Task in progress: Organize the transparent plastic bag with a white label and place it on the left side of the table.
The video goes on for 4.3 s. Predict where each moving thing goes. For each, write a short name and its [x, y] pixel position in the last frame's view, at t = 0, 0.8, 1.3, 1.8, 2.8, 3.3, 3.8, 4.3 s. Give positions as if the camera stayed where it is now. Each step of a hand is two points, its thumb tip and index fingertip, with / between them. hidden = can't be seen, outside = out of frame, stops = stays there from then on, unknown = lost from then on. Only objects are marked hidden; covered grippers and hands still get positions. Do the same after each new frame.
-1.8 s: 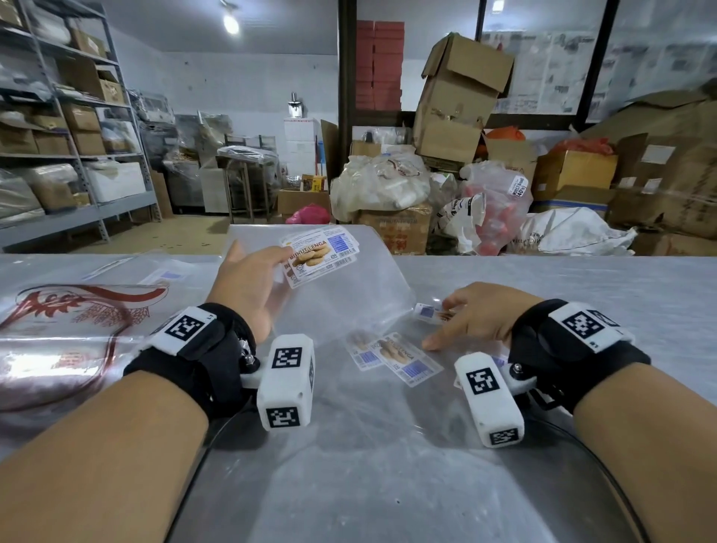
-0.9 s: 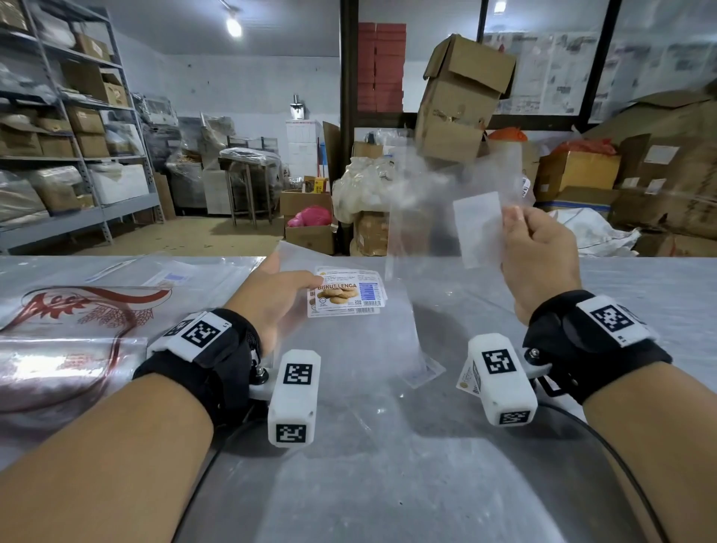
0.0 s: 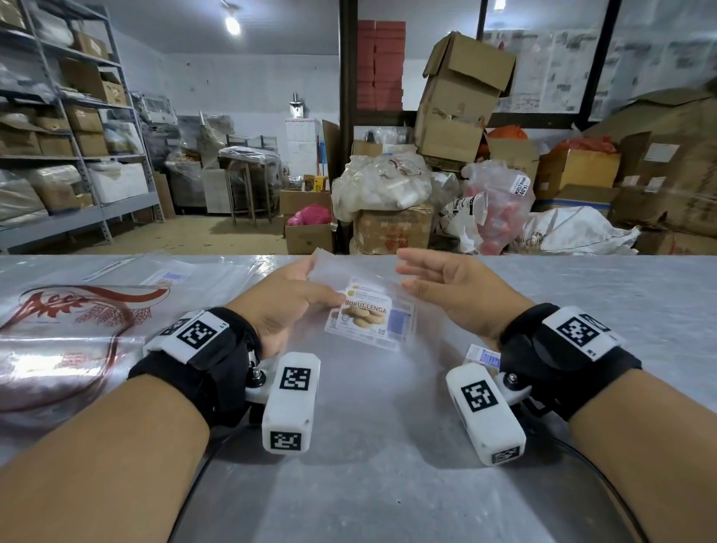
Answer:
stack of clear bags with white labels: [364, 330] [357, 287] [353, 264] [327, 254] [118, 273] [151, 273] stops
clear bag with white label: [370, 327] [357, 284] [355, 262] [341, 265] hidden hidden hidden hidden
clear bag with white label: hidden hidden hidden hidden hidden hidden [378, 315] [364, 293]
left hand: [346, 302]/[347, 271] [319, 258]/[328, 253] [314, 250]/[279, 221] [250, 203]/[247, 202] unknown
right hand: [402, 285]/[395, 253] [405, 253]/[391, 283] [410, 262]/[407, 252] [421, 271]/[416, 269] [214, 253]/[223, 244] [286, 250]/[294, 247] [436, 315]/[447, 299] [417, 342]/[425, 326]

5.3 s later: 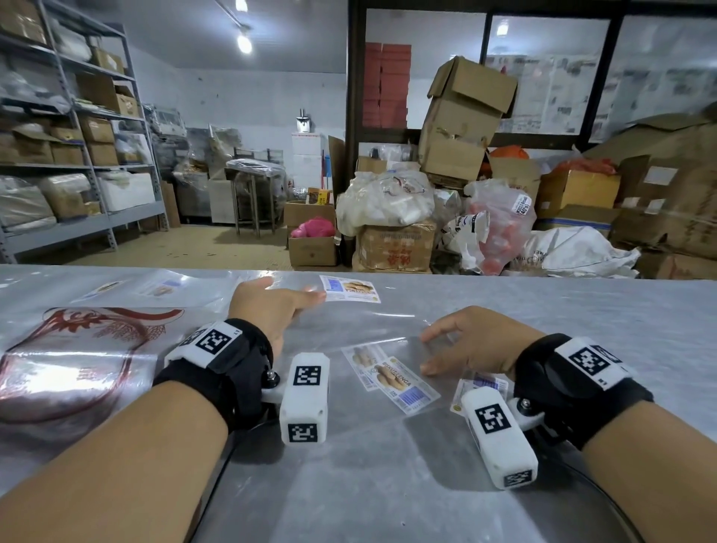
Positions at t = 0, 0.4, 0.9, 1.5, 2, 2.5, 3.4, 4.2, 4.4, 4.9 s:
clear bag with white label: [350, 293] [322, 281] [303, 276] [353, 306] [311, 270] [299, 274] [344, 292] [269, 265] [288, 276] [334, 302]
clear bag with white label: [478, 394] [478, 394] [480, 371] [421, 327] [343, 332] [329, 325] [355, 363] [333, 311] [340, 327] [359, 370]
clear bag with white label: [401, 385] [401, 385] [401, 385] [401, 385] [401, 385] [424, 344] [421, 293] [323, 275] [331, 290] [352, 331]
clear bag with white label: [367, 365] [367, 365] [367, 365] [367, 365] [367, 365] [367, 365] [367, 365] [367, 365] [399, 360] [446, 252]
left hand: [334, 297]/[283, 282] [290, 281]/[288, 270] [272, 286]/[275, 270] [359, 275]/[337, 290] [302, 289]/[297, 270] [286, 286]/[272, 267] [325, 291]/[330, 283] [282, 280]/[284, 273] unknown
right hand: [418, 369]/[418, 341] [426, 397]/[420, 333] [442, 336]/[450, 332] [429, 289]/[438, 287] [417, 348]/[432, 314] [443, 337]/[441, 326] [449, 271]/[440, 260] [417, 374]/[419, 342] [435, 357]/[426, 344] [506, 248]/[493, 243]

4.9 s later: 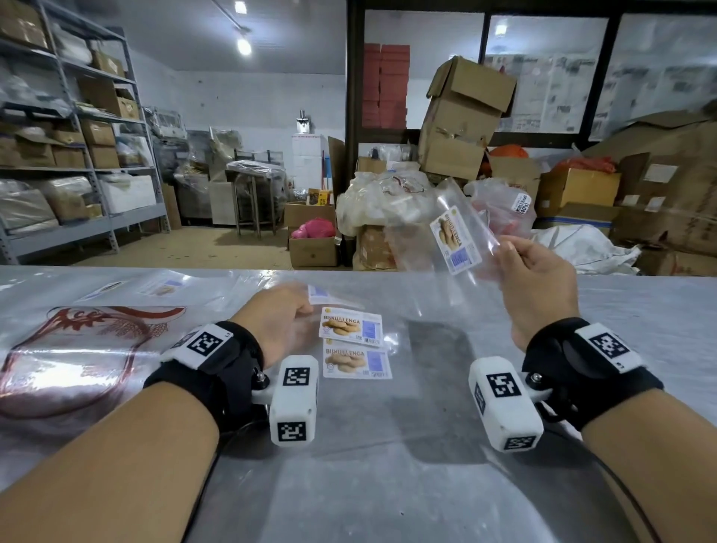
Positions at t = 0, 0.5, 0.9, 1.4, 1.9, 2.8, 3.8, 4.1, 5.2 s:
clear bag with white label: [333, 299] [340, 307] [339, 305] [344, 305] [343, 303] [337, 297] [324, 259] [292, 241] [183, 233]
clear bag with white label: [357, 364] [362, 373] [362, 372] [368, 374] [370, 373] [362, 367] [376, 319] [365, 275] [268, 246]
clear bag with white label: [351, 327] [353, 334] [353, 332] [359, 336] [360, 331] [362, 322] [348, 287] [329, 255] [230, 240]
clear bag with white label: [443, 249] [424, 261] [399, 317] [406, 307] [395, 332] [365, 319] [350, 287] [331, 255] [231, 239]
left hand: [306, 314]/[321, 301] [315, 301]/[332, 310] [304, 265]/[323, 295] [342, 353]/[330, 294] [348, 259]/[346, 290] [308, 294]/[333, 301] [311, 267]/[321, 264] [290, 252]/[301, 250] [119, 221]/[114, 199]
right hand: [503, 244]/[490, 240] [494, 245]/[477, 238] [438, 288]/[445, 260] [448, 283]/[456, 263] [425, 296]/[420, 281] [418, 327]/[418, 307] [412, 306]/[403, 311] [426, 285]/[392, 267] [290, 249]/[288, 250]

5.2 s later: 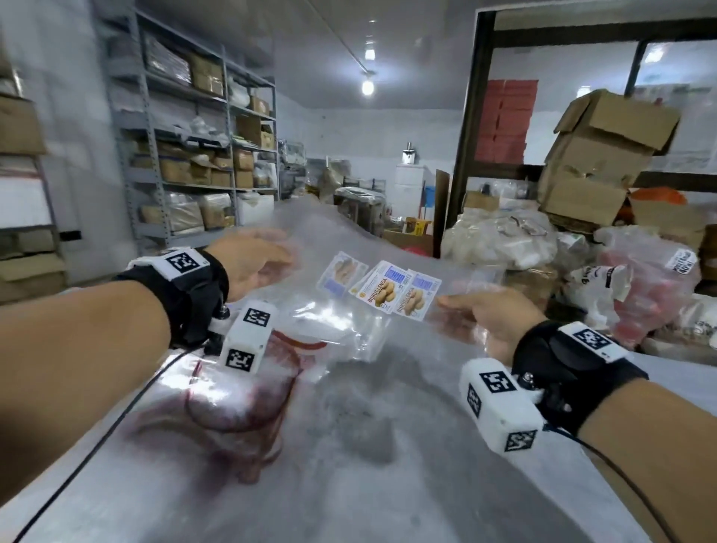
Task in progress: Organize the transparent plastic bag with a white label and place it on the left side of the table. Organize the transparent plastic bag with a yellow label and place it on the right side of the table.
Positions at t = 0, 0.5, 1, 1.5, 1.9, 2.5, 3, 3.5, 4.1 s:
clear bag with white label: [384, 287] [308, 312] [312, 318] stops
stack of clear bags with yellow labels: hidden hidden hidden outside outside outside [166, 193] [544, 249] [563, 275]
left hand: [290, 256]/[286, 236] [234, 292]/[224, 290] [149, 268]/[139, 270] outside outside outside [138, 207]/[131, 169] [520, 307]/[506, 263] [523, 333]/[516, 290]
right hand: [439, 304]/[437, 305] [361, 285]/[363, 294] [297, 290]/[305, 295] outside/[21, 339] outside/[8, 383] outside [180, 211]/[179, 222] [554, 290]/[556, 271] [587, 339]/[589, 307]

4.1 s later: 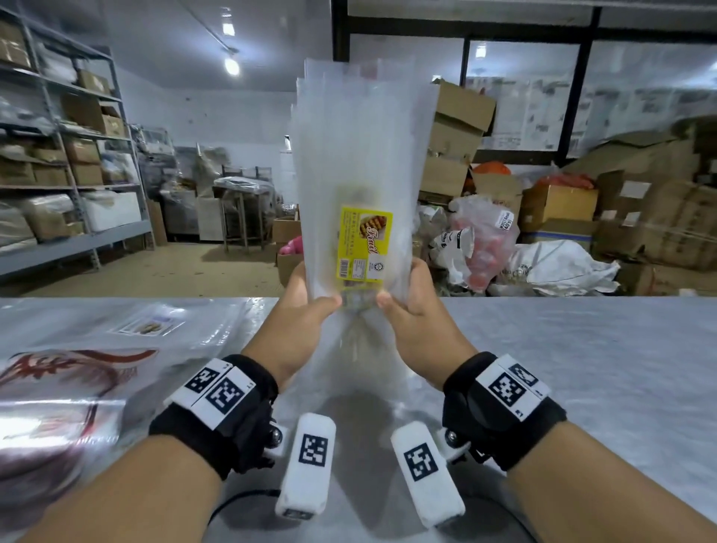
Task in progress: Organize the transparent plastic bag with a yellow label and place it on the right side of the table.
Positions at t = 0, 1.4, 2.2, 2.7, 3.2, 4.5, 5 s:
stack of clear bags with yellow labels: [362, 241] [369, 263] [366, 264] [366, 262] [363, 265] [364, 265] [362, 258]
left hand: [337, 297]/[332, 260] [347, 307]/[339, 263] [342, 307]/[327, 257] [347, 306]/[337, 263] [346, 302]/[332, 260] [349, 298]/[340, 254] [347, 294]/[343, 241]
right hand: [384, 293]/[383, 265] [380, 316]/[386, 261] [379, 319]/[384, 264] [374, 317]/[388, 262] [369, 307]/[379, 262] [370, 299]/[384, 255] [377, 297]/[380, 247]

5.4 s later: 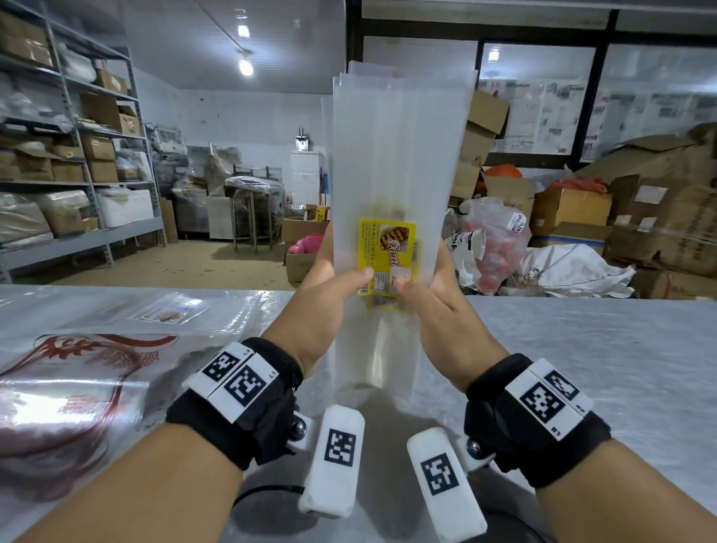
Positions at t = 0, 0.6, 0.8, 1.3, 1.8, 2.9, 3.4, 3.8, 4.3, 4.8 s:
stack of clear bags with yellow labels: [387, 244] [384, 250] [385, 258] [389, 254] [391, 255] [384, 259] [380, 258] [368, 257] [301, 256] [306, 261]
left hand: [370, 276]/[367, 229] [369, 280]/[367, 241] [372, 284]/[364, 244] [368, 280]/[367, 244] [379, 283]/[374, 247] [376, 286]/[362, 262] [371, 271]/[370, 248] [364, 272]/[364, 256] [296, 251]/[301, 250] [311, 261]/[309, 265]
right hand: [399, 277]/[403, 232] [399, 284]/[394, 243] [394, 285]/[394, 249] [400, 285]/[400, 248] [401, 281]/[400, 250] [395, 288]/[408, 260] [390, 288]/[404, 257] [381, 293]/[396, 257] [380, 311]/[387, 296] [400, 282]/[389, 273]

